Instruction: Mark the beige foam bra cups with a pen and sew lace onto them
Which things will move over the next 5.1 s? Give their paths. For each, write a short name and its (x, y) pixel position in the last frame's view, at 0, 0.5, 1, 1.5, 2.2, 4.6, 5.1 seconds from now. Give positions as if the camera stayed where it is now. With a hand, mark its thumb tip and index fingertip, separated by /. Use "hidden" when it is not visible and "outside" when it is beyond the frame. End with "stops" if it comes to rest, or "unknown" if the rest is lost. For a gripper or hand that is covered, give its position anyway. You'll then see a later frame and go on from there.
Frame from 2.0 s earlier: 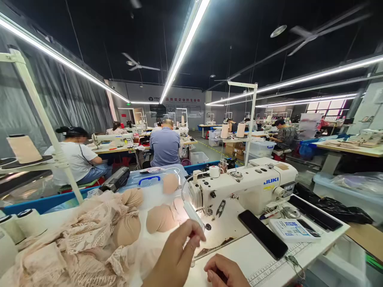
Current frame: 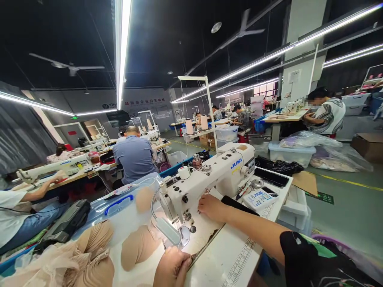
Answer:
metal thread snips: (195, 256) (195, 259) (191, 260) (204, 241) (195, 260) (209, 224) (209, 224)
left hand: (189, 256)/(190, 265) (189, 256)/(192, 265) (185, 254)/(189, 268) (183, 253)/(186, 265) (186, 254)/(188, 270) (177, 243)/(175, 252) (177, 243)/(174, 253)
right hand: (203, 211)/(201, 215) (200, 259)/(200, 250) (194, 254)/(196, 252) (204, 245)/(203, 240) (204, 247)/(200, 243) unknown

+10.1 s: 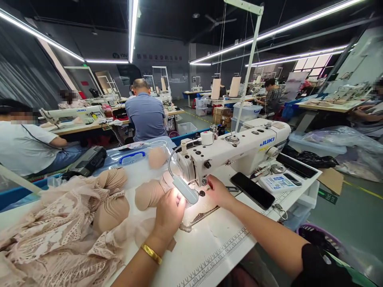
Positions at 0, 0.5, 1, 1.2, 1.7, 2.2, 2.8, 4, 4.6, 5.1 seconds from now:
beige foam bra cup with lace: (148, 233) (148, 233) (154, 243) (168, 253) (179, 232) (178, 228) (184, 222) (178, 229) (178, 225) (178, 224)
right hand: (207, 189)/(204, 187) (199, 216)/(196, 213) outside outside (202, 239)/(193, 238) (203, 234)/(194, 235) (198, 236)/(195, 233) (203, 221)/(196, 225) (205, 223)/(196, 227) (205, 224)/(198, 229)

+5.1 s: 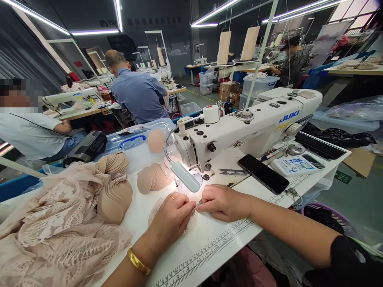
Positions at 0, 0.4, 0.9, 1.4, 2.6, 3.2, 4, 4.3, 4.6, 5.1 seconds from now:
beige foam bra cup with lace: (178, 210) (176, 202) (176, 194) (190, 199) (191, 197) (162, 232) (198, 272) (201, 275) (202, 273) (196, 253)
left hand: (191, 208)/(198, 206) (192, 201)/(197, 201) (189, 190)/(194, 193) (189, 189)/(191, 195) (188, 186)/(188, 194) (211, 286)/(209, 257) (171, 243)/(181, 244) (177, 250)/(184, 242) (176, 247)/(185, 239) outside/(216, 256)
right hand: (207, 209)/(200, 213) (206, 200)/(201, 205) (206, 192)/(199, 195) (207, 191)/(202, 196) (206, 189)/(206, 195) (187, 221)/(185, 198) outside/(203, 230) (214, 273)/(206, 224) (215, 268)/(207, 223) (215, 249)/(201, 202)

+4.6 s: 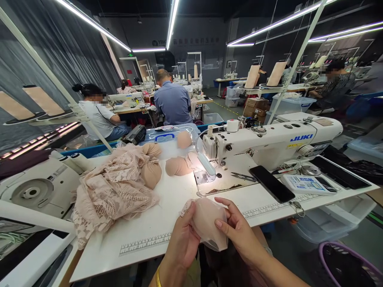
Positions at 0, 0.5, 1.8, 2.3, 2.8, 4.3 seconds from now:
beige foam bra cup with lace: (208, 222) (207, 207) (212, 198) (211, 191) (208, 188) (209, 179)
left hand: (194, 201)/(199, 202) (215, 226)/(220, 207) (204, 196)/(203, 199) (200, 187)/(198, 190) (201, 183)/(201, 189) (202, 182)/(208, 184)
right hand: (217, 219)/(215, 200) (218, 215)/(214, 183) (219, 178)/(215, 185) (220, 180)/(221, 187) (219, 187)/(220, 193) (222, 176)/(217, 176)

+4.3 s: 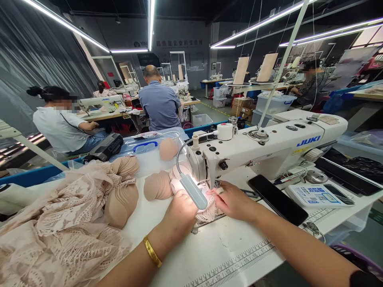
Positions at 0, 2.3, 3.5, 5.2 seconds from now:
beige foam bra cup with lace: (201, 204) (204, 204) (196, 196) (119, 216)
left hand: (192, 210)/(201, 212) (190, 208)/(200, 207) (197, 211)/(199, 220) (98, 221)/(108, 215)
right hand: (218, 196)/(211, 197) (220, 193)/(214, 196) (218, 207)/(217, 216) unknown

